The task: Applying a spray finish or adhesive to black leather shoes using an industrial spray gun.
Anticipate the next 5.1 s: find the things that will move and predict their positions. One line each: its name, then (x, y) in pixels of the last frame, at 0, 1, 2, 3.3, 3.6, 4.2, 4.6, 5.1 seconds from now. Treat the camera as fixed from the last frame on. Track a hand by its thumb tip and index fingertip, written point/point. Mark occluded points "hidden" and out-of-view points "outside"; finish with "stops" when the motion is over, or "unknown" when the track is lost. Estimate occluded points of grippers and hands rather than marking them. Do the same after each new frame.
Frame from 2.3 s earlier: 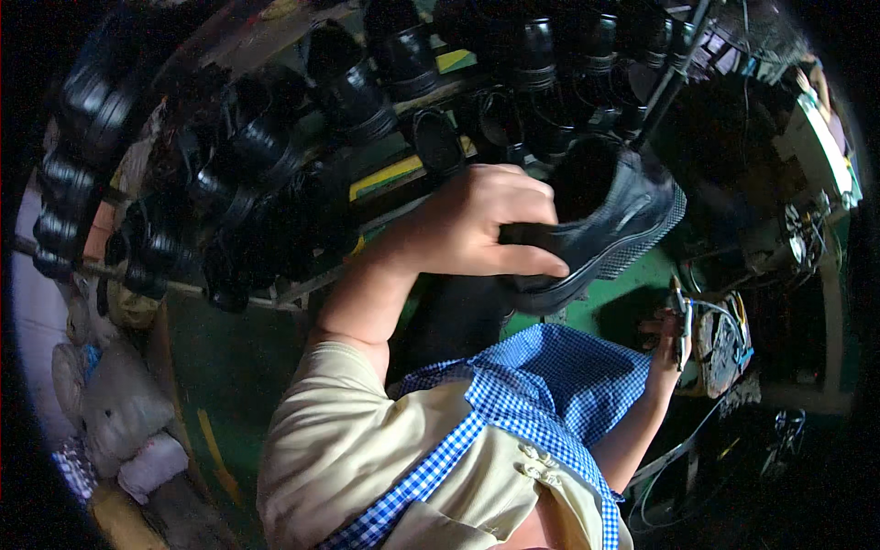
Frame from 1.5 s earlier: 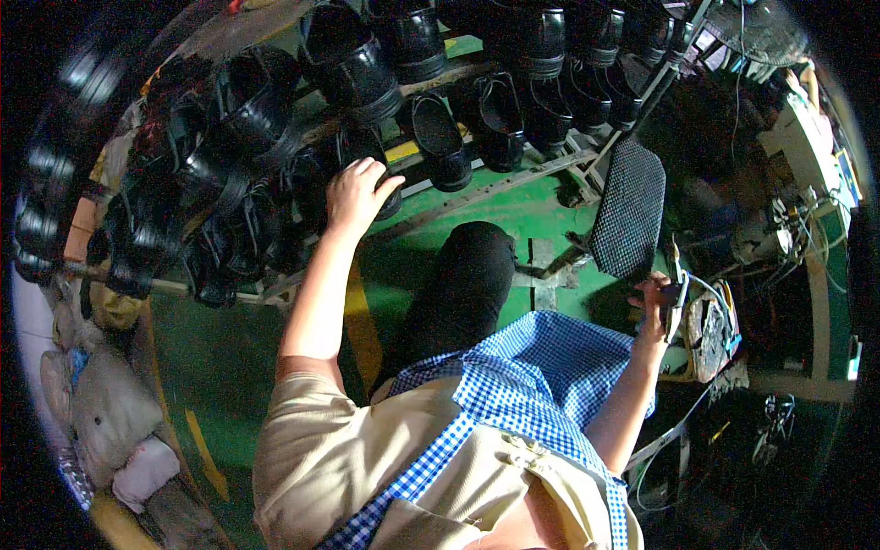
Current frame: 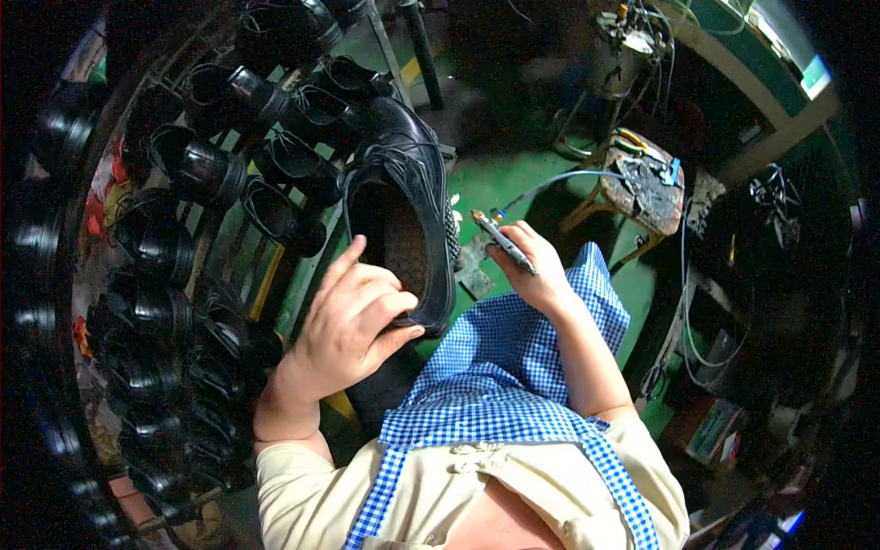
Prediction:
black leather lace-up shoe: (399, 213) (402, 214) (412, 219) (468, 210) (452, 219) (402, 224) (391, 223) (390, 219)
metal spray gun with blue hose: (505, 242) (507, 294) (503, 320) (557, 343) (570, 324) (569, 280) (565, 270) (489, 262)
black mesh swivel plate: (448, 227) (437, 227) (442, 232) (457, 198) (456, 210) (444, 225) (449, 235) (436, 225)
left hand: (417, 331)/(412, 304) (368, 335)/(403, 317) (383, 329)/(422, 311) (466, 287)/(506, 240) (443, 307)/(482, 262) (396, 341)/(430, 301) (383, 343)/(420, 310) (368, 349)/(382, 310)
right hand: (486, 254)/(496, 240) (481, 309)/(496, 300) (481, 335)/(507, 327) (530, 356)/(555, 346) (542, 341)/(559, 315) (541, 295)/(560, 295) (540, 279)/(550, 272) (476, 271)/(496, 268)

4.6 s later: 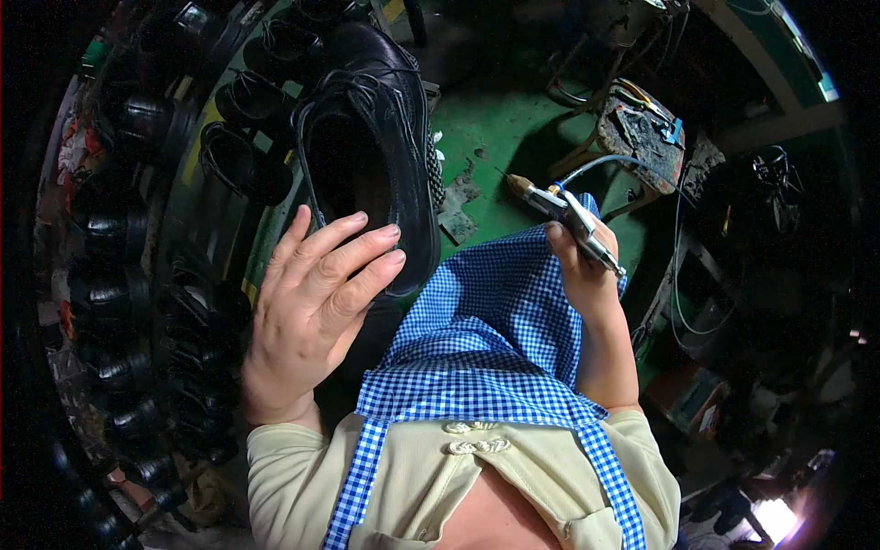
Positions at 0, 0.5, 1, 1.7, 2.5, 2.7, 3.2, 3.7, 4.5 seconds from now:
black leather lace-up shoe: (366, 154) (362, 152) (352, 153) (349, 153) (345, 152) (345, 150) (345, 152) stops
metal spray gun with blue hose: (567, 220) (478, 206) (457, 199) (451, 204) (466, 205) (461, 197) (450, 201) (450, 205) (474, 215)
left hand: (357, 300)/(400, 261) (340, 306)/(354, 262) (330, 311)/(341, 272) unknown
right hand: (538, 228)/(549, 221) (462, 216)/(484, 214) (440, 205)/(464, 207) (435, 212)/(453, 208) (449, 211)/(468, 204) (444, 203)/(460, 194) (432, 208)/(454, 205) (433, 212)/(454, 207) (457, 222)/(475, 217)

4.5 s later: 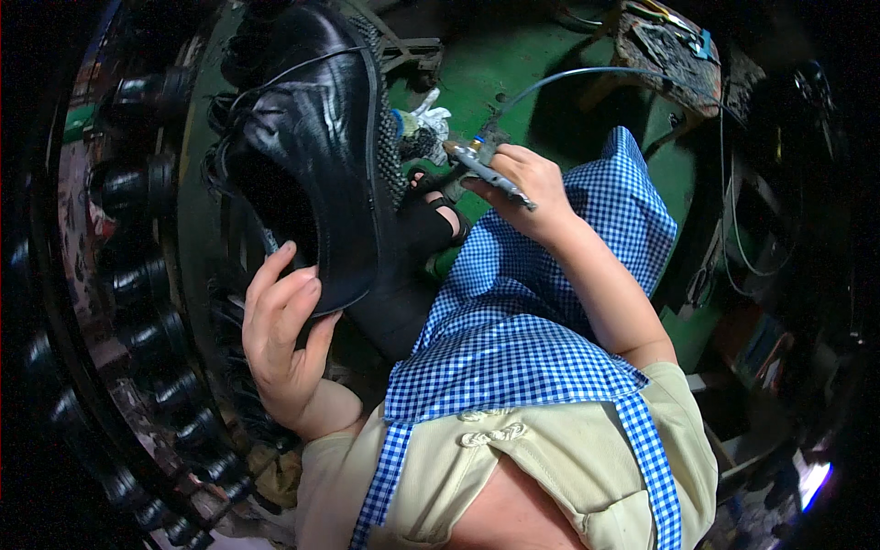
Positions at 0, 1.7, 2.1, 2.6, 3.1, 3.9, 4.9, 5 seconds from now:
black leather lace-up shoe: (308, 155) (331, 148) (327, 149) (322, 158) (329, 155) (352, 146) (393, 81) (387, 70)
metal spray gun with blue hose: (490, 175) (487, 121) (508, 153) (506, 209) (499, 213) (534, 284) (601, 172) (603, 142)
black mesh swivel plate: (386, 148) (386, 148) (407, 145) (402, 139) (404, 136) (425, 127) hidden hidden
left hand: (328, 310)/(320, 279) (339, 307)/(330, 282) (330, 313)/(337, 288) (337, 307)/(344, 292) (339, 304)/(350, 281) (371, 278)/(390, 242) (484, 75)/(505, 17) (488, 38)/outside
right hand: (471, 186)/(491, 177) (455, 126)/(488, 150) (482, 161)/(500, 162) (469, 236)/(482, 217) (458, 240)/(476, 222) (500, 311)/(531, 289) (551, 184)/(578, 172) (551, 151)/(579, 148)

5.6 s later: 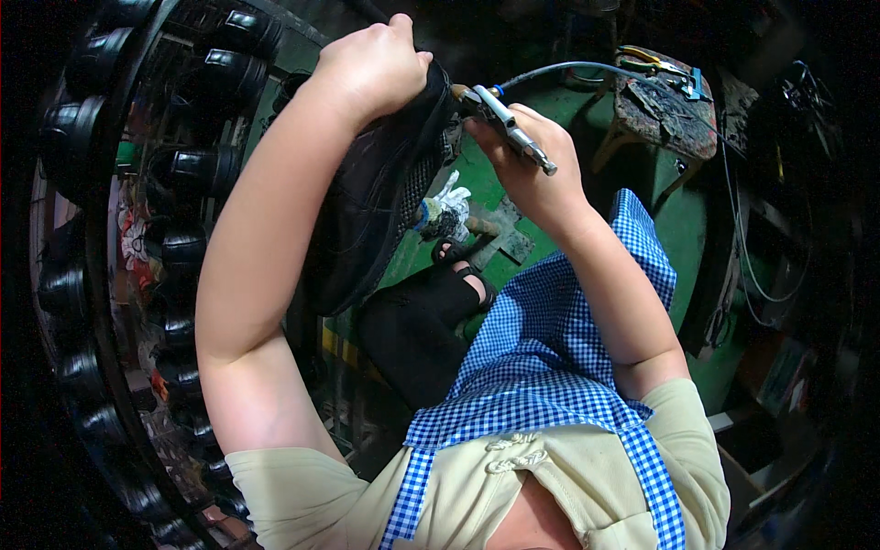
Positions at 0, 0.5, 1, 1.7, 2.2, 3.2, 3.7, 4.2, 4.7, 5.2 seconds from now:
black leather lace-up shoe: (374, 186) (371, 177) (361, 178) (363, 194) (368, 203) (384, 202) (377, 195) (358, 188) (383, 194) (361, 206)
metal spray gun with blue hose: (505, 125) (468, 163) (467, 212) (485, 252) (509, 285) (555, 299) (564, 269) (556, 205) (518, 157) (479, 164)
black mesh swivel plate: (415, 186) (420, 168) (423, 152) (409, 162) (402, 164) hidden hidden hidden (462, 160) (401, 251)
left hand: (424, 51)/(389, 40) (391, 48)/(357, 40) (294, 248)/(287, 213) (336, 307)/(342, 281) (358, 302)/(373, 276) (410, 279)/(415, 235) (438, 238)/(431, 196) (455, 176)/(432, 137) (443, 124)/(407, 96) (419, 107)/(373, 89)
right hand: (466, 132)/(488, 141) (438, 175)/(460, 176) (435, 231)/(469, 226) (458, 271)/(484, 263) (488, 308)/(492, 288) (524, 325)/(552, 307) (527, 291)/(561, 279) (517, 222)/(543, 219) (480, 168)/(509, 175) (445, 174)/(472, 182)

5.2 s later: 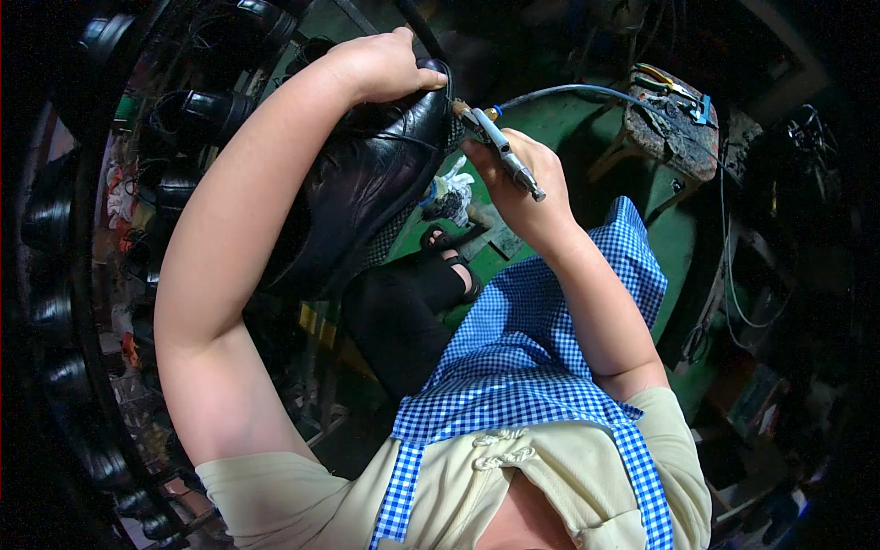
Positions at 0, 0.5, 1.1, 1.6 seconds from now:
black leather lace-up shoe: (360, 176) (357, 186) (355, 199) (356, 199)
metal spray gun with blue hose: (496, 146) (486, 171) (472, 218) (457, 255)
black mesh swivel plate: (396, 227) (400, 224) (407, 218) (412, 213)
left hand: (440, 81)/(393, 56) (428, 75)/(376, 63) (404, 75)/(362, 67) (410, 77)/(360, 97)
right hand: (461, 151)/(486, 163) (452, 180)/(472, 186) (444, 232)/(458, 224) (431, 272)/(452, 261)

